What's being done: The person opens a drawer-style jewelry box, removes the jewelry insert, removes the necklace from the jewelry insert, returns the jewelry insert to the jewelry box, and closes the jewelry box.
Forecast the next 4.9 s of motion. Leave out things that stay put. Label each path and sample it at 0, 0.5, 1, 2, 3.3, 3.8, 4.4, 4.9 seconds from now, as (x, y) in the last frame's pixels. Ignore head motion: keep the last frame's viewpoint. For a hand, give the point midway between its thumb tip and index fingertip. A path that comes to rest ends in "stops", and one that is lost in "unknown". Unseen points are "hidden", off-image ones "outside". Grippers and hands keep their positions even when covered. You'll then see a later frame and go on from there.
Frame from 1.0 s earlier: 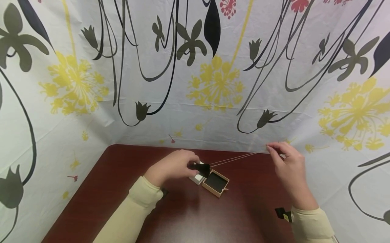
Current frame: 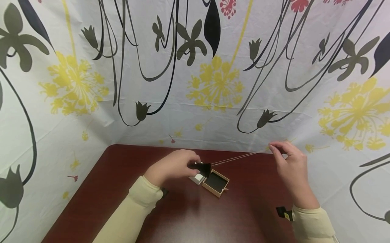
thin chain necklace with pendant: (241, 157) (245, 155) (249, 154) (256, 160) (272, 178) stops
right hand: (273, 145) (283, 143) (284, 145) (283, 150) (279, 153) (282, 154) (285, 156) (288, 158)

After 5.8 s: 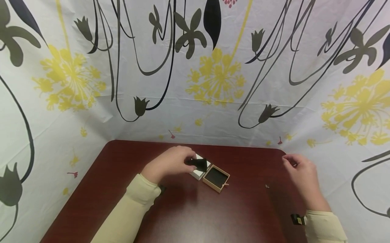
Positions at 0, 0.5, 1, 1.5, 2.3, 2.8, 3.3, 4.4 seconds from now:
thin chain necklace with pendant: (272, 177) (271, 178) (270, 180) (269, 181) (269, 182) (268, 182) stops
right hand: (287, 159) (282, 162) (281, 165) (280, 167) (280, 170) (279, 173) (278, 175) (276, 178)

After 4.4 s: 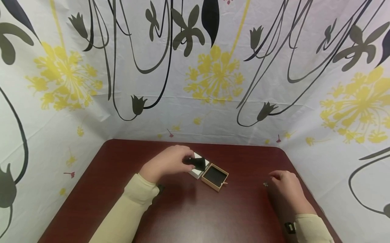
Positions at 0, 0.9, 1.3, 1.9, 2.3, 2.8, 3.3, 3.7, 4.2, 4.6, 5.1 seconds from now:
black jewelry insert: (196, 163) (195, 162) (195, 163) (195, 163) (195, 163) (196, 163) (199, 164) (203, 168) (207, 169) (211, 171) (213, 172)
left hand: (196, 165) (196, 166) (196, 165) (195, 165) (195, 165) (196, 166) (201, 166) (204, 169) (207, 170) (211, 171) (214, 170)
right hand: (274, 176) (272, 180) (271, 182) (272, 184) (271, 184) (271, 183) (270, 182) (268, 181) stops

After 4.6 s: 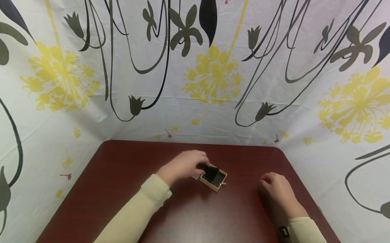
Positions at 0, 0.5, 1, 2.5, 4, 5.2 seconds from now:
black jewelry insert: (209, 172) (212, 173) (214, 174) (218, 177) (220, 178) (213, 176)
left hand: (210, 171) (213, 171) (215, 171) (217, 175) (220, 180) (209, 168)

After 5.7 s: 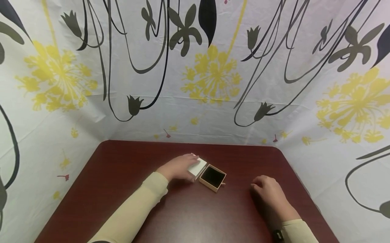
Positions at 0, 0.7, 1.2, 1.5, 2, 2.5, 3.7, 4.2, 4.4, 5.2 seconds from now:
right hand: (255, 186) (242, 182) (229, 184) (227, 185) (226, 185) (224, 184) (223, 184) stops

